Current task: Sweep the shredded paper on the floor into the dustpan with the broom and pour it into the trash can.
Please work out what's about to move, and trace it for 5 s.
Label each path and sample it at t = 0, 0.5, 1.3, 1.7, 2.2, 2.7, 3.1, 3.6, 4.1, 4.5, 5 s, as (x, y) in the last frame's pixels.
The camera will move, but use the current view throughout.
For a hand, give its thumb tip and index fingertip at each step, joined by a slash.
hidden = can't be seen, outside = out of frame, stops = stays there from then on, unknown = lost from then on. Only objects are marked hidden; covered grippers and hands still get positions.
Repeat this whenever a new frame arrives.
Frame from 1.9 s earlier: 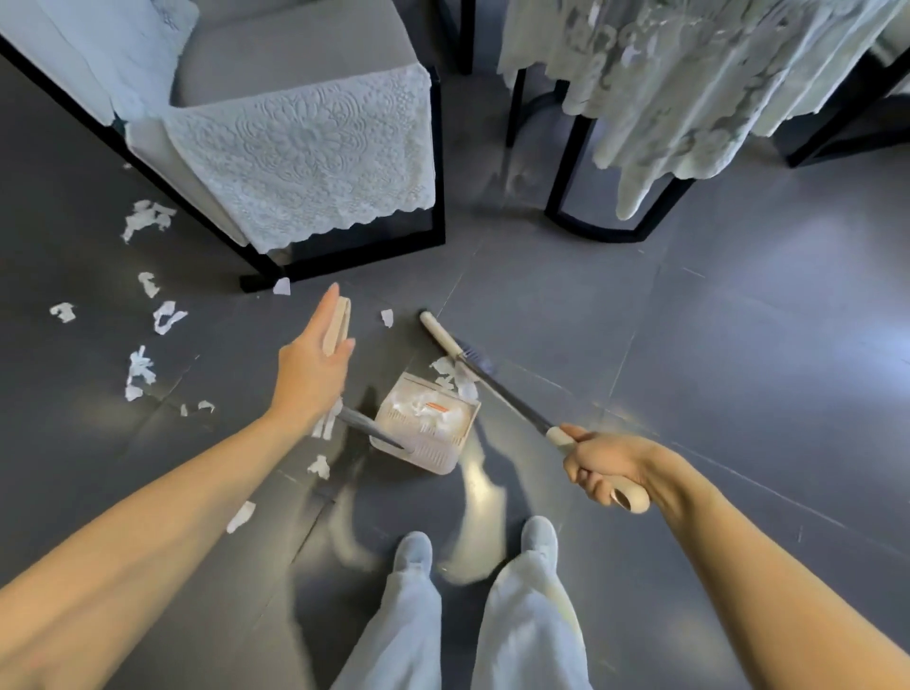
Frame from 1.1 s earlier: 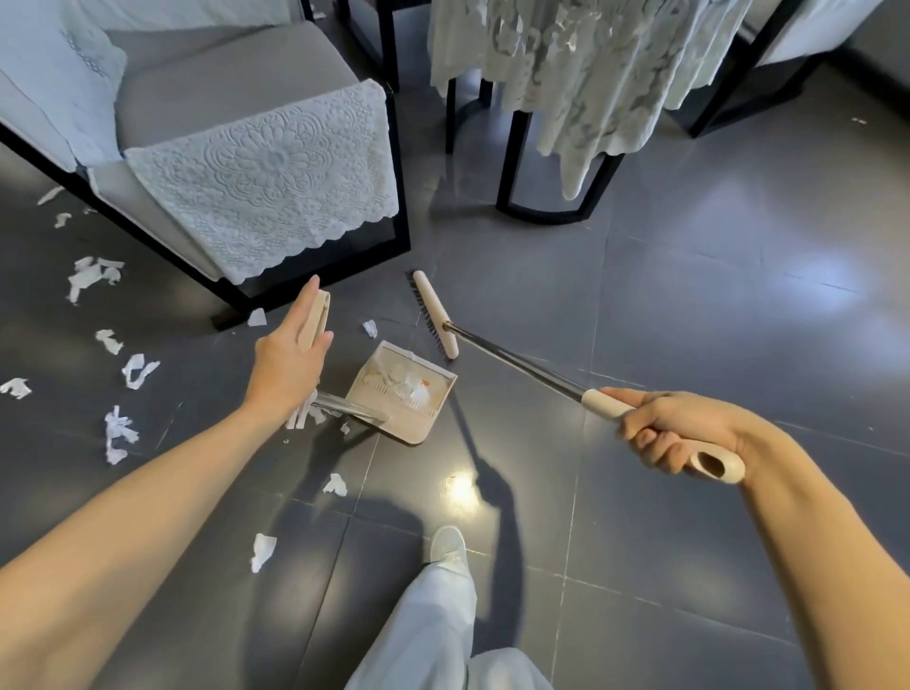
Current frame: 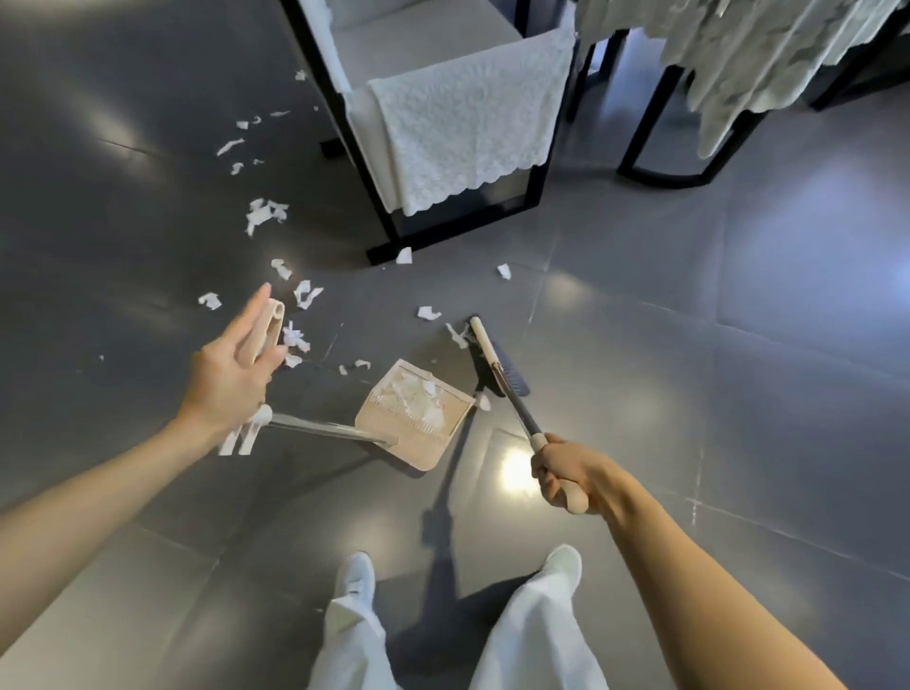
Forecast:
beige broom with metal handle: (515, 401) (434, 430) (322, 497) (397, 358) (501, 238) (431, 286) (366, 343) (325, 397) (274, 367) (241, 390) (250, 337)
beige long-handled dustpan: (412, 415) (225, 472) (273, 483) (293, 413) (350, 340) (330, 341) (259, 392) (232, 406) (201, 422) (164, 429) (188, 376)
bunch of white shredded paper: (419, 403) (232, 460) (288, 481) (304, 403) (356, 330) (335, 329) (268, 379) (244, 394) (207, 406) (167, 414) (194, 364)
left hand: (284, 347)/(272, 283) (159, 418)/(141, 362) (224, 390)/(222, 338) (238, 346)/(229, 292) (264, 298)/(251, 250) (253, 302)/(237, 253) (219, 330)/(206, 277) (201, 334)/(189, 283) (146, 356)/(128, 304) (101, 365)/(78, 315) (137, 316)/(124, 265)
right hand: (542, 471)/(525, 449) (456, 511)/(448, 490) (364, 589)/(350, 551) (441, 442)/(433, 399) (537, 278)/(526, 275) (467, 326)/(456, 317) (409, 407)/(396, 377) (349, 468)/(348, 436) (316, 427)/(317, 388) (288, 447)/(272, 430) (309, 393)/(298, 357)

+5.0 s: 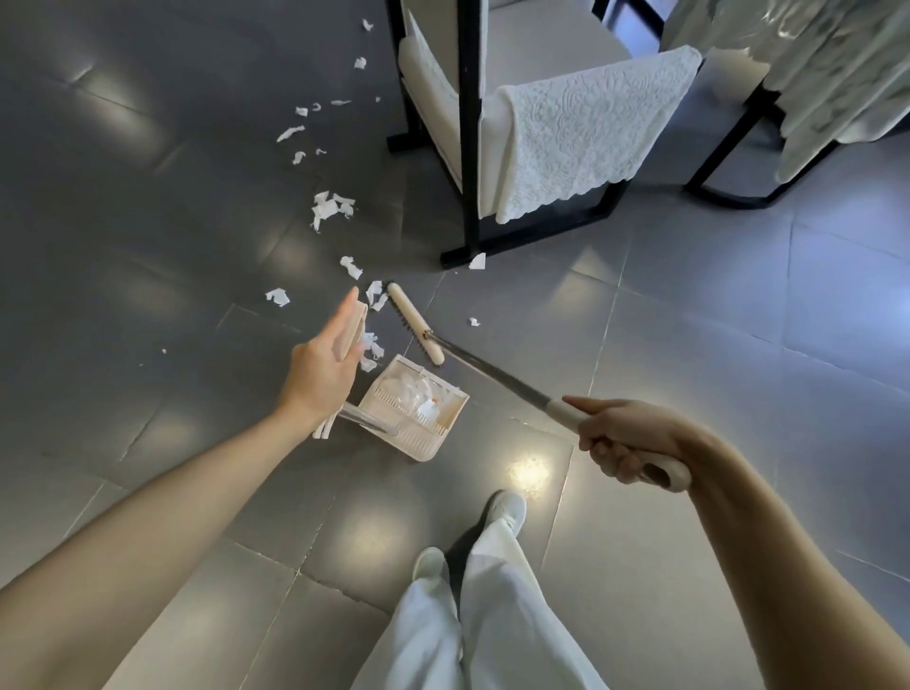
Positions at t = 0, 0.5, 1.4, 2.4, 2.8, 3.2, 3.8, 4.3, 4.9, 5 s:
beige broom with metal handle: (498, 376) (568, 252) (559, 244) (452, 374) (325, 416) (237, 359) (189, 334) (141, 274) (203, 226) (180, 219)
beige long-handled dustpan: (411, 410) (479, 308) (463, 287) (350, 374) (234, 422) (110, 369) (101, 299) (83, 288) (29, 231) (6, 222)
bunch of white shredded paper: (417, 397) (482, 297) (466, 276) (358, 362) (243, 409) (117, 358) (112, 289) (97, 275) (38, 221) (16, 214)
left hand: (359, 343)/(352, 289) (419, 249)/(415, 197) (415, 230)/(412, 183) (311, 287)/(310, 231) (174, 327)/(162, 264) (70, 276)/(70, 221) (108, 203)/(118, 157) (68, 200)/(72, 152) outside outside
right hand: (582, 443)/(553, 400) (616, 300)/(594, 293) (602, 287)/(583, 278) (500, 469)/(496, 414) (349, 507)/(382, 457) (252, 436)/(257, 399) (155, 417)/(180, 389) (127, 350)/(165, 312) (191, 269)/(215, 259) (172, 261)/(194, 251)

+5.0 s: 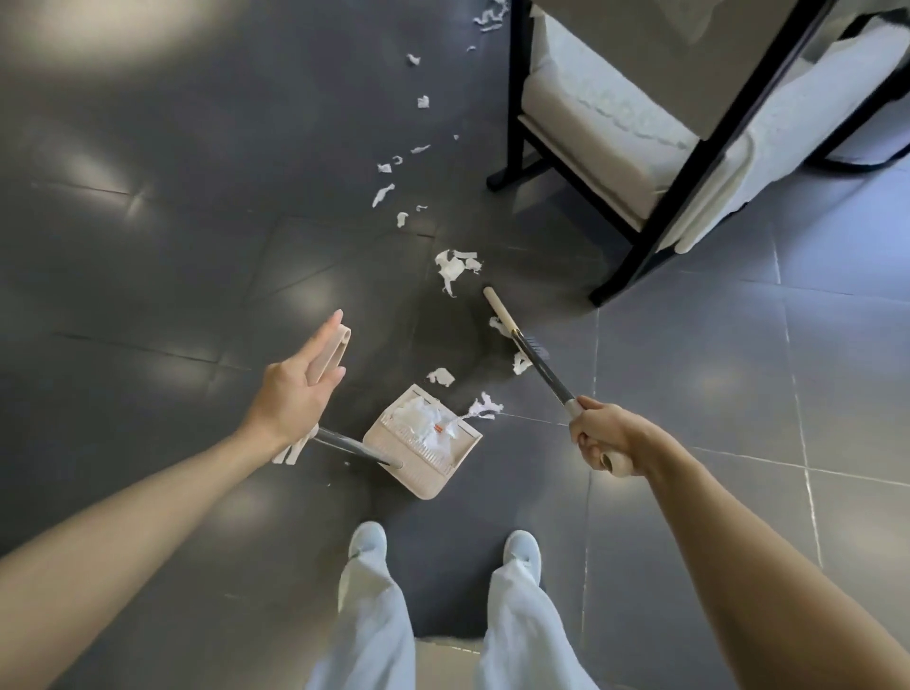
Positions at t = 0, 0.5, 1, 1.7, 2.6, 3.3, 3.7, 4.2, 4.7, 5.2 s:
beige broom with metal handle: (545, 373) (390, 429) (424, 487) (329, 567) (70, 683) (367, 263) (422, 185) (419, 185) (393, 164) (404, 102)
beige long-handled dustpan: (419, 442) (331, 417) (304, 495) (84, 679) outside (248, 284) (311, 188) (326, 157) (336, 157) (327, 116)
bunch of white shredded paper: (425, 428) (347, 413) (319, 487) (98, 655) outside (258, 273) (319, 180) (333, 149) (343, 151) (335, 106)
left hand: (337, 365)/(334, 307) (310, 322)/(311, 269) (247, 414)/(241, 355) outside outside (171, 209)/(152, 149) (282, 128)/(278, 82) (318, 96)/(322, 54) (316, 92)/(315, 48) (276, 57)/(267, 9)
right hand: (580, 433)/(564, 405) (444, 519)/(426, 477) (455, 613)/(467, 534) (341, 679)/(353, 606) outside (392, 340)/(407, 300) (433, 234)/(436, 235) (440, 213)/(441, 231) (442, 205)/(433, 191) (436, 145)/(433, 134)

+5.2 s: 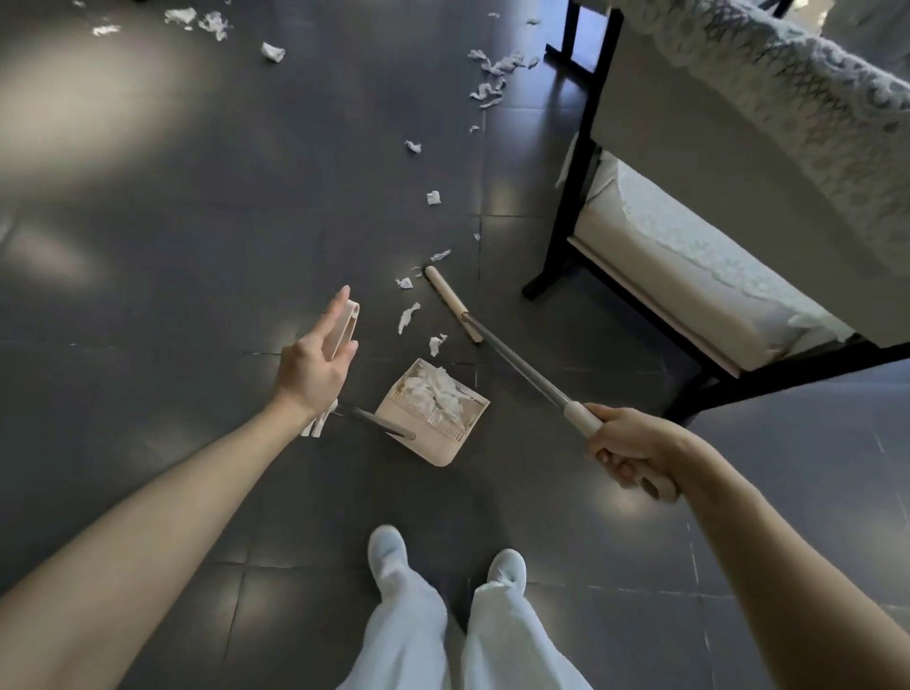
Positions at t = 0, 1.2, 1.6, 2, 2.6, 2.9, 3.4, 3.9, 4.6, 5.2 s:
beige broom with metal handle: (523, 367) (362, 228) (428, 152) (408, 189) (301, 205) (331, 121) (409, 53) (332, 11) outside outside
beige long-handled dustpan: (429, 414) (280, 266) (300, 198) (273, 202) (255, 221) (284, 149) (336, 81) (309, 37) outside outside
bunch of white shredded paper: (438, 397) (289, 248) (308, 183) (283, 187) (260, 210) (291, 139) (341, 71) (311, 29) outside outside
left hand: (350, 340)/(334, 283) (229, 207)/(219, 158) (234, 156)/(224, 105) (203, 173)/(190, 115) (209, 149)/(196, 105) (232, 87)/(217, 41) (296, 26)/outside outside outside outside
right hand: (593, 455)/(567, 408) (383, 296)/(378, 276) (453, 197)/(451, 199) (435, 236)/(432, 235) (344, 250)/(328, 238) (375, 168)/(358, 153) (432, 81)/(428, 89) (361, 33)/(354, 40) outside outside

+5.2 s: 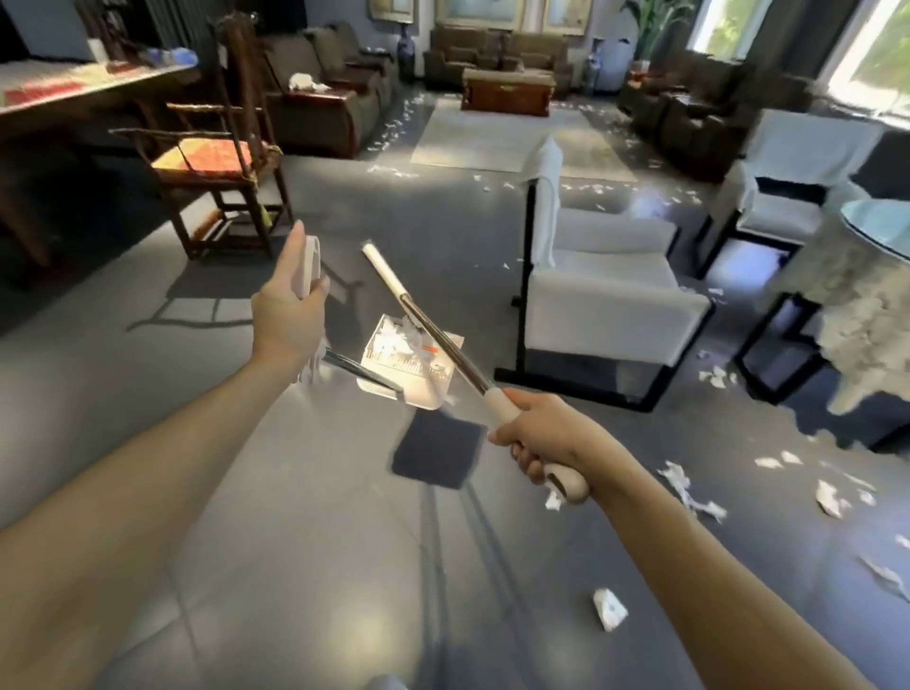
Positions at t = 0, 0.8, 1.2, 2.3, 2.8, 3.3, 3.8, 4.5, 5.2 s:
beige broom with metal handle: (455, 353) (426, 129) (459, 99) (575, 77) (626, 77) (674, 77) (729, 81) (817, 89) (891, 96)
beige long-handled dustpan: (408, 363) (404, 142) (442, 113) (558, 87) (604, 85) (655, 81) (710, 81) (804, 84) (883, 94)
bunch of white shredded paper: (407, 346) (405, 136) (445, 109) (560, 84) (606, 84) (657, 79) (712, 79) (808, 81) (887, 93)
left hand: (324, 274)/(292, 220) (377, 102)/(369, 75) (423, 81)/(419, 62) (556, 66)/(557, 53) (610, 68)/(614, 58) (660, 64)/(665, 55) (717, 67)/(724, 59) (814, 72)/(823, 62) (895, 87)/(909, 77)
right hand: (495, 433)/(484, 408) (435, 162)/(437, 147) (461, 125)/(459, 120) (569, 93)/(570, 91) (616, 89)/(618, 90) (664, 88)/(665, 86) (715, 93)/(717, 89) (801, 97)/(805, 98) (871, 104)/(877, 103)

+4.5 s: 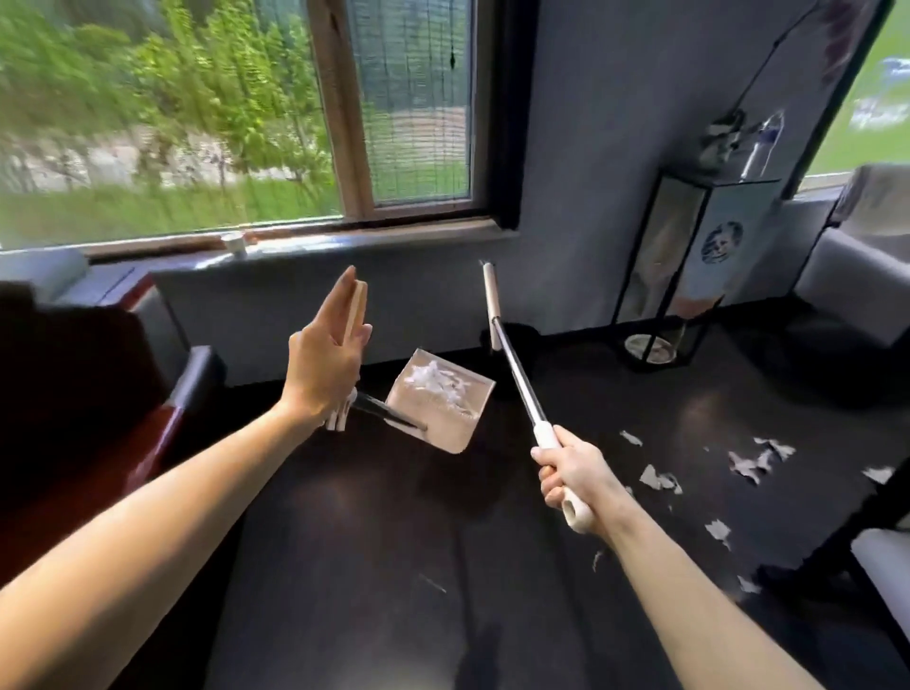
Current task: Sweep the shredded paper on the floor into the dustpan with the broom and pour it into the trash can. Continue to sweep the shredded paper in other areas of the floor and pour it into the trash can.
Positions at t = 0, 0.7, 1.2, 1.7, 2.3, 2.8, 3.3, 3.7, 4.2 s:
beige broom with metal handle: (518, 373) (545, 234) (569, 223) (605, 234) (604, 242) (614, 254) (620, 261) (617, 271) (612, 269)
beige long-handled dustpan: (438, 403) (479, 235) (499, 214) (539, 237) (545, 230) (557, 241) (560, 234) (565, 252) (567, 215)
bunch of white shredded paper: (439, 383) (485, 228) (507, 214) (551, 248) (568, 245) (565, 251) (562, 250) hidden hidden
left hand: (363, 325)/(346, 264) (464, 206)/(471, 171) (513, 233)/(531, 210) (572, 274)/(565, 250) (564, 256)/(566, 226) (580, 301)/(581, 288) (576, 284)/(584, 273) (582, 319)/(596, 305) (588, 229)/(591, 211)
right hand: (535, 453)/(549, 437) (547, 275)/(550, 266) (569, 255)/(574, 251) (610, 266)/(613, 261) (607, 278)/(616, 273) (618, 292)/(627, 286) (621, 297)/(631, 292) (621, 309)/(629, 303) (613, 301)/(621, 298)

